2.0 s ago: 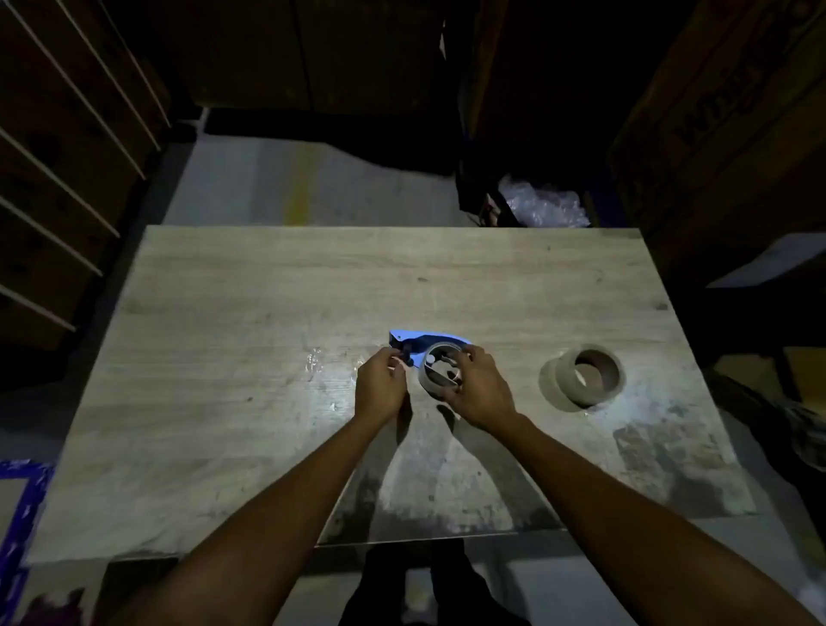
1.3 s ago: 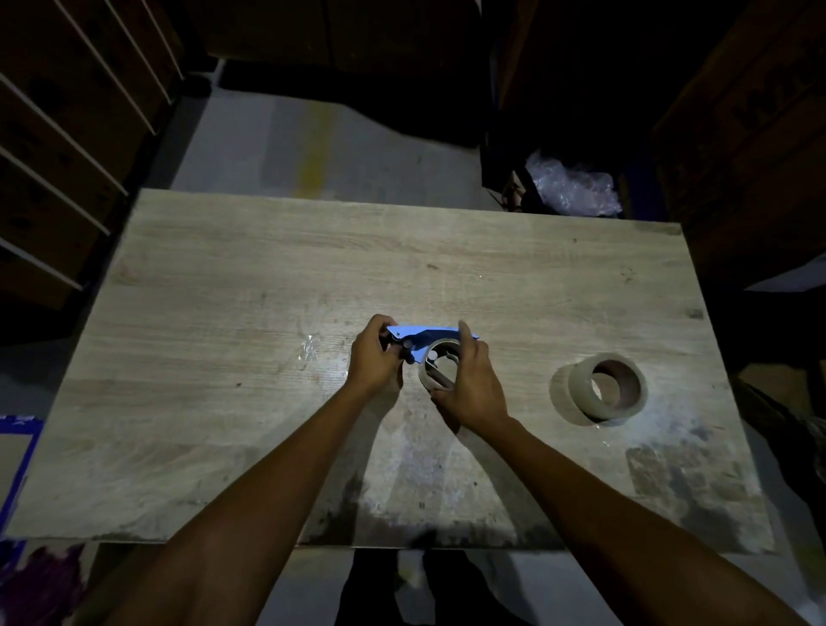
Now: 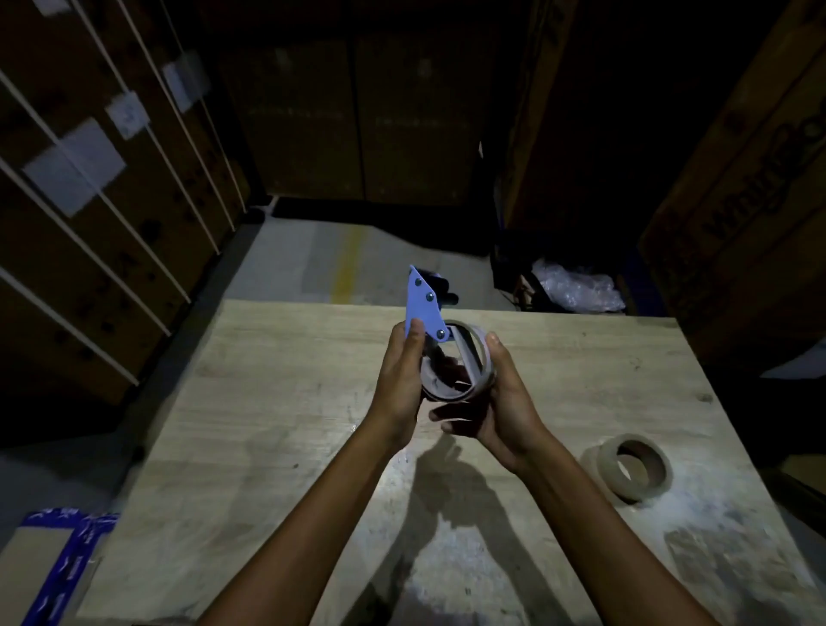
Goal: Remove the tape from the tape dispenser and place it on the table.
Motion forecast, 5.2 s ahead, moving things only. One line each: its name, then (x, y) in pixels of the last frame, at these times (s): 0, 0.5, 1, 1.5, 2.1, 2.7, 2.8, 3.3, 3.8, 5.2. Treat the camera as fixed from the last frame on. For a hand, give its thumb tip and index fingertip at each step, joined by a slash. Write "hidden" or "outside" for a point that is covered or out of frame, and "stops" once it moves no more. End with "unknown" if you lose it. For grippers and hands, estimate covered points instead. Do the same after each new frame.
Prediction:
blue tape dispenser: (430, 323) (407, 323) (423, 321) (416, 329) (428, 322) (435, 320) (439, 321) (455, 320) (450, 343) (454, 335)
thin brown tape roll: (457, 361) (423, 366) (434, 360) (436, 355) (416, 366) (420, 367) (423, 367) (438, 364) (475, 379) (487, 360)
left hand: (421, 322)/(440, 328) (382, 318)/(404, 324) (368, 317)/(416, 329) (429, 316)/(437, 323) (410, 345)/(440, 333) (428, 339)/(441, 340) (430, 341)/(443, 339) (405, 308)/(464, 330) (453, 335)/(445, 326) (453, 337)/(440, 338)
right hand: (484, 335)/(433, 368) (459, 331)/(428, 339) (469, 327)/(449, 342) (435, 352)/(457, 321) (458, 335)/(435, 337) (454, 342)/(455, 315) (458, 343)/(459, 316) (486, 343)/(465, 335) (476, 338)/(472, 342) (459, 396)/(484, 325)

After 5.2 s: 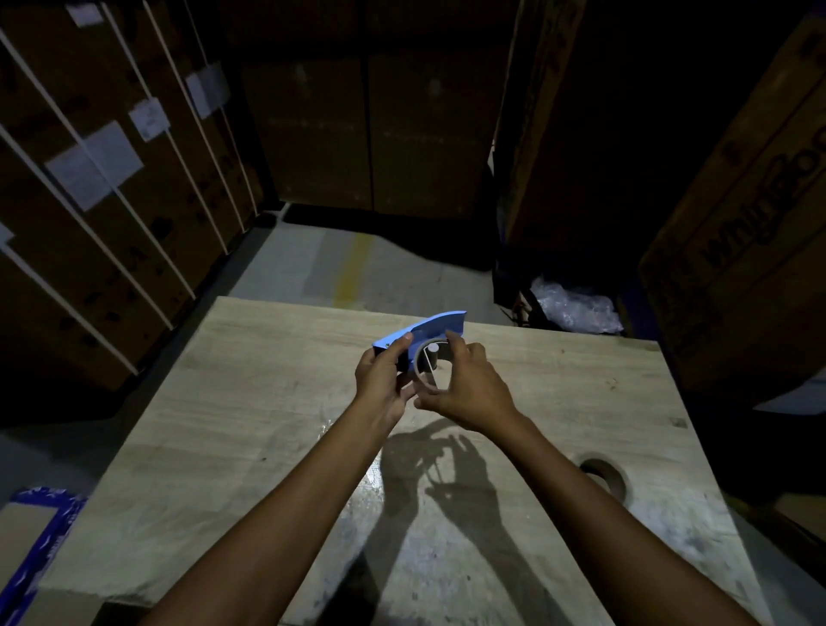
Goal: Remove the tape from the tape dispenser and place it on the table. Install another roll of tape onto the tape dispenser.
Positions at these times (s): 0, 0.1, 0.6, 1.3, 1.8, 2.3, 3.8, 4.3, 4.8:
blue tape dispenser: (417, 341) (417, 339) (415, 337) (422, 356) (419, 366) (410, 376) (395, 428) (396, 428) (390, 423)
thin brown tape roll: (438, 365) (437, 364) (431, 359) (490, 367) (524, 400) (522, 412) stops
left hand: (414, 342)/(405, 343) (413, 341)/(405, 343) (413, 339)/(403, 339) (417, 354)/(407, 353) (410, 359)/(405, 360) (403, 371)/(397, 372) (385, 432)/(383, 445) (385, 449)/(386, 438) (477, 443)/(478, 443)
right hand: (412, 399)/(445, 332) (416, 397)/(442, 337) (410, 382)/(440, 332) (463, 379)/(513, 338) (501, 411)/(542, 376) (505, 428)/(533, 391) (412, 461)/(407, 453) (407, 451)/(416, 447) (529, 460)/(541, 451)

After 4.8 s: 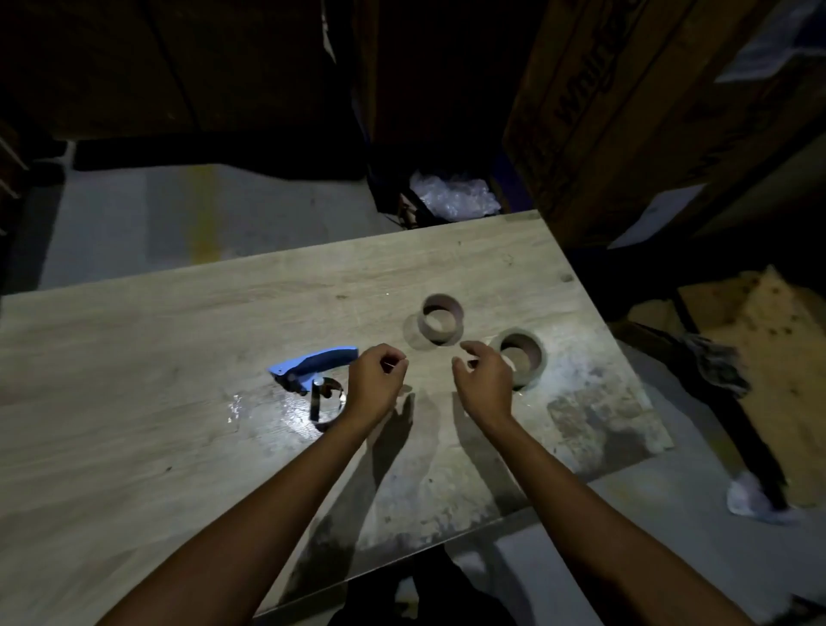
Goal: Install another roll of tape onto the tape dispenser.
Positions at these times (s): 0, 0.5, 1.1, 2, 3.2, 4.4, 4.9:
thick clear tape roll: (518, 358) (513, 354) (510, 352) (372, 365) (329, 402) stops
left hand: (402, 362)/(403, 362) (477, 362)/(477, 358) (488, 369)/(483, 350) (336, 360)/(339, 359) (286, 418)/(285, 419) (288, 417)/(292, 418) (290, 420)/(292, 420)
right hand: (455, 359)/(463, 346) (501, 361)/(514, 353) (506, 368)/(501, 367) (366, 400)/(368, 390) (324, 448)/(318, 438) (324, 449)/(330, 432) (304, 422)/(321, 372)

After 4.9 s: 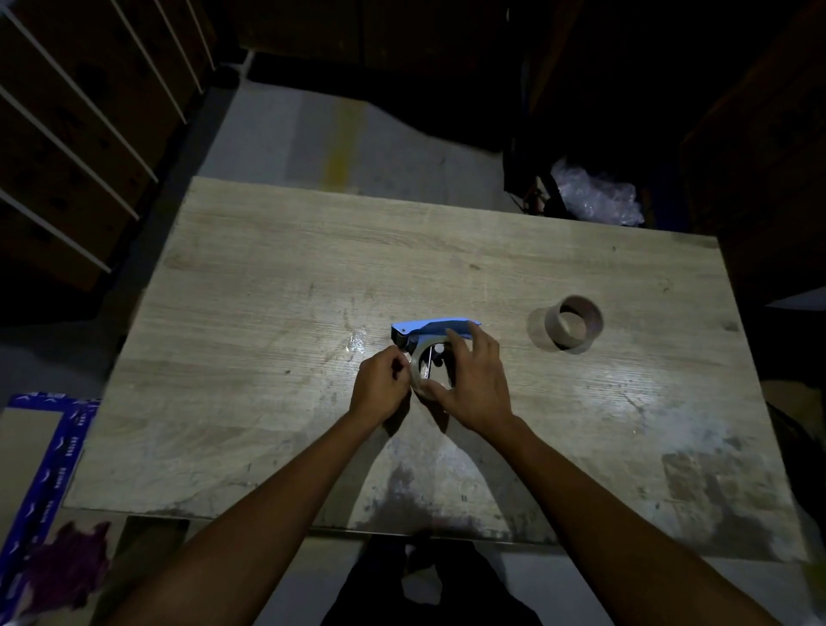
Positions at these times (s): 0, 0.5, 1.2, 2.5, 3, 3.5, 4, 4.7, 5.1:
blue tape dispenser: (430, 337) (429, 335) (446, 336) (490, 336) (485, 334) (484, 333) (480, 336) (482, 334) (476, 337)
thick clear tape roll: (440, 368) (441, 369) (446, 374) (501, 374) (498, 375) (497, 375) stops
left hand: (404, 369)/(407, 370) (404, 368)/(408, 369) (411, 371)/(415, 372) (486, 338)/(489, 342) (484, 342)/(483, 342) (482, 336)/(482, 343) (469, 341)/(469, 349) (485, 331)/(477, 338) (467, 336)/(481, 353)
right hand: (424, 377)/(449, 335) (448, 353)/(454, 318) (462, 361)/(466, 348) (508, 335)/(502, 323) (497, 334)/(494, 339) (489, 335)/(489, 338) (495, 335)/(493, 342) stops

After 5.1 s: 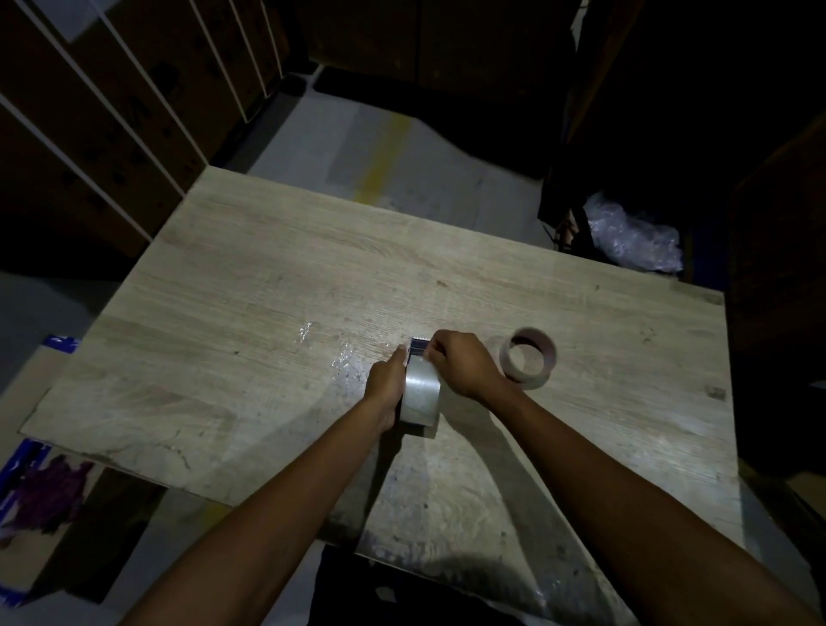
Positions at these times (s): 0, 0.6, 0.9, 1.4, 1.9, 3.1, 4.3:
blue tape dispenser: (419, 352) (421, 354) (409, 359) (408, 417) (411, 427) (441, 386) (426, 376)
thick clear tape roll: (421, 392) (415, 398) (398, 401) (394, 400) (397, 414) (429, 429) (403, 431)
left hand: (405, 350)/(419, 369) (411, 380)/(408, 354) (389, 357)/(399, 364) (402, 361)/(412, 379) (403, 371)/(410, 392) (461, 388)/(450, 385) (439, 396)/(432, 370)
right hand: (429, 348)/(433, 358) (434, 342)/(434, 351) (420, 352)/(421, 361) (414, 359)/(413, 366) (419, 369)/(419, 376) (453, 380)/(459, 377) (442, 353)/(445, 357)

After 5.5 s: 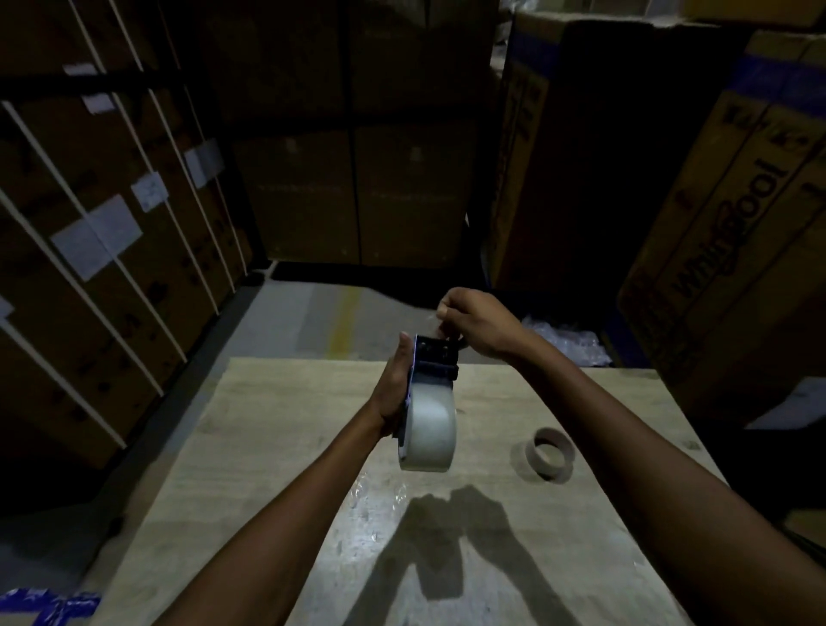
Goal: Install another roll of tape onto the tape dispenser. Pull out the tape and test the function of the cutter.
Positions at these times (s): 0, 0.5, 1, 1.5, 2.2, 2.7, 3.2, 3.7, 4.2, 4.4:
blue tape dispenser: (434, 367) (426, 353) (424, 355) (428, 372) (446, 377) (451, 367) (455, 382) (420, 372) (396, 370) (393, 374)
thick clear tape roll: (429, 423) (422, 414) (419, 418) (429, 435) (462, 442) (486, 418) (496, 426) (458, 412) (437, 410) (434, 416)
left hand: (414, 333)/(450, 357) (404, 320)/(439, 337) (405, 312)/(451, 347) (420, 334)/(443, 360) (434, 346)/(468, 362) (433, 342)/(469, 349) (439, 362)/(455, 358) (396, 355)/(404, 353) (372, 350)/(381, 351) (372, 361)/(378, 361)
right hand: (438, 306)/(437, 319) (425, 291)/(425, 305) (429, 331)/(426, 337) (430, 350)/(430, 350) (438, 349)/(438, 355) (472, 393)/(451, 434) (488, 401)/(463, 423) (456, 385)/(437, 398) (428, 384)/(409, 405) (427, 389)/(408, 410)

